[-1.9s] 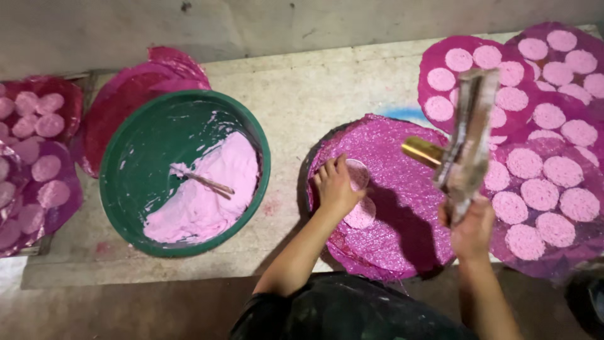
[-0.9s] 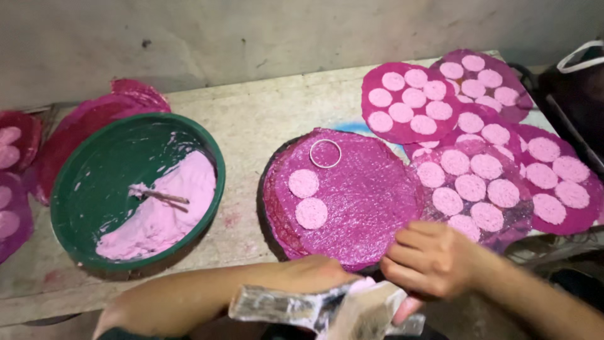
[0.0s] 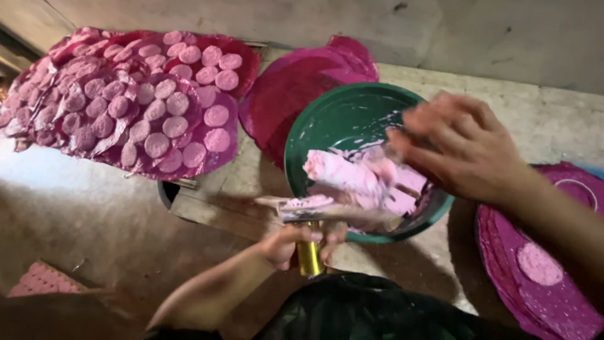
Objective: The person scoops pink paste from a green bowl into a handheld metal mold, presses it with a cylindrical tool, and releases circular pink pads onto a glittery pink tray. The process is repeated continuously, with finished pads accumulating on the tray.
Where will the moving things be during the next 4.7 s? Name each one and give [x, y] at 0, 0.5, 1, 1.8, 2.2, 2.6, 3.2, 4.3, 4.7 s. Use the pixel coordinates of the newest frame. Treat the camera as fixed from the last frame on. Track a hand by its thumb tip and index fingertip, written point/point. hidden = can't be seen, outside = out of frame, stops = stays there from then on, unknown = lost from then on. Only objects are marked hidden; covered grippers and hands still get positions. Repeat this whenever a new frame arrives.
metal mold with brass barrel: [308, 222] [284, 177] [295, 179] [313, 185] [319, 177] [332, 180] [331, 179] [325, 175] [314, 154]
cylindrical plunger with crossbar handle: [349, 179] [299, 131] [309, 134] [361, 147] [354, 148] [370, 151] [374, 150] [365, 136] [340, 101]
paste-covered spatula: [401, 188] [371, 168] [369, 201] [395, 179] [426, 191] [417, 187] [421, 187] [438, 190] [361, 190]
left hand: [312, 238]/[325, 229] [300, 165]/[296, 159] [316, 166]/[298, 147] [337, 190]/[335, 149] [325, 174]/[333, 162] [355, 184]/[356, 157] [353, 183]/[358, 155] [341, 166]/[337, 134] [333, 140]/[324, 119]
right hand: [414, 167]/[405, 145] [396, 175]/[384, 167] [386, 210]/[373, 196] [428, 180]/[418, 174] [405, 196]/[389, 186] [376, 189]/[364, 173] [383, 186]/[372, 173] [408, 196]/[382, 170] [373, 208]/[366, 184]

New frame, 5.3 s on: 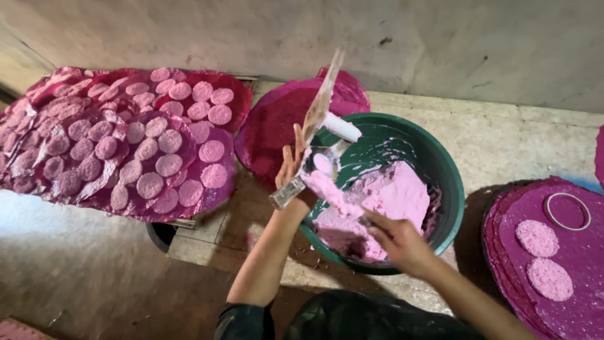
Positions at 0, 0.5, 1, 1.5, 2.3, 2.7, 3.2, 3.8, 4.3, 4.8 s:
metal mold with brass barrel: [316, 170] [318, 185] [319, 198] [320, 194] [298, 175] [291, 160] [283, 186] [282, 171] [393, 248] [567, 304]
cylindrical plunger with crossbar handle: [326, 118] [355, 144] [358, 170] [365, 159] [316, 124] [311, 114] [338, 150] [303, 113] [555, 257] outside
paste-covered spatula: [351, 208] [385, 182] [394, 205] [426, 197] [354, 201] [359, 190] [400, 135] [391, 176] [371, 204] [371, 204]
left hand: [326, 167]/[314, 141] [333, 180]/[320, 151] [336, 202]/[341, 173] [323, 182]/[338, 165] [313, 177]/[306, 146] [308, 160]/[311, 136] [295, 209]/[303, 187] [305, 183]/[308, 160] [402, 275]/[410, 257] outside/[602, 313]
right hand: [375, 228]/[369, 209] [395, 190]/[393, 192] [347, 206]/[348, 195] [373, 206]/[362, 192] [368, 219]/[365, 208] [368, 210]/[364, 196] [421, 151]/[409, 130] [401, 196]/[399, 199] [549, 257]/[548, 193] outside

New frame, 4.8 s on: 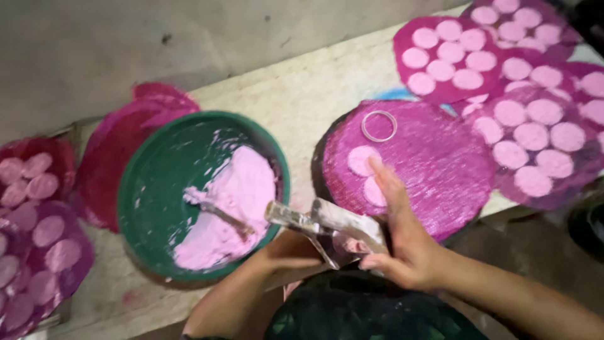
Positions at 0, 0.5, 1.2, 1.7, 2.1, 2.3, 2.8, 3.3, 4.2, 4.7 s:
metal mold with brass barrel: [326, 238] [451, 152] [464, 148] [445, 149] [399, 161] [356, 208] [360, 181] [333, 190] [338, 186] [337, 174]
cylindrical plunger with crossbar handle: [351, 227] [496, 169] [517, 160] [496, 157] [439, 161] [392, 183] [381, 156] [342, 170] [351, 168] [350, 158]
thin white ring: [379, 126] [379, 126] [379, 126] [341, 183] [347, 188] [343, 192] stops
round glittery pink tray: [406, 170] [379, 171] [383, 162] [373, 163] stops
left hand: [354, 257]/[353, 227] [331, 130]/[320, 119] [333, 199]/[307, 185] [352, 202]/[352, 189] [348, 179]/[333, 154] [286, 145]/[325, 123] [294, 149]/[299, 134] [265, 161]/[272, 154] [276, 152]/[288, 147] [273, 142]/[285, 138]
right hand: [372, 265]/[384, 185] [474, 235]/[475, 193] [486, 208]/[464, 176] [465, 211]/[446, 178] [451, 204]/[419, 191] [427, 196]/[401, 228] [419, 166]/[424, 185] [366, 174]/[391, 206] [374, 169]/[389, 196] [374, 163]/[386, 183]

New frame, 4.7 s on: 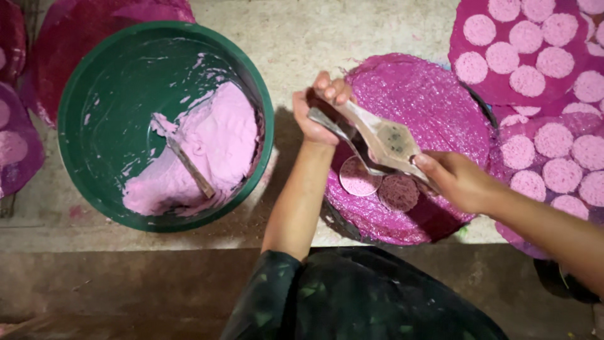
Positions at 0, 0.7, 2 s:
metal mold with brass barrel: [368, 156] [476, 157] [356, 140]
cylindrical plunger with crossbar handle: [392, 142] [543, 171] [374, 124]
thin white ring: [361, 176] [366, 177] [358, 143]
left hand: [302, 89]/[320, 91] [361, 199]/[368, 150] [289, 81]/[300, 90]
right hand: [417, 157]/[418, 180] [542, 207]/[477, 179] [396, 129]/[409, 157]

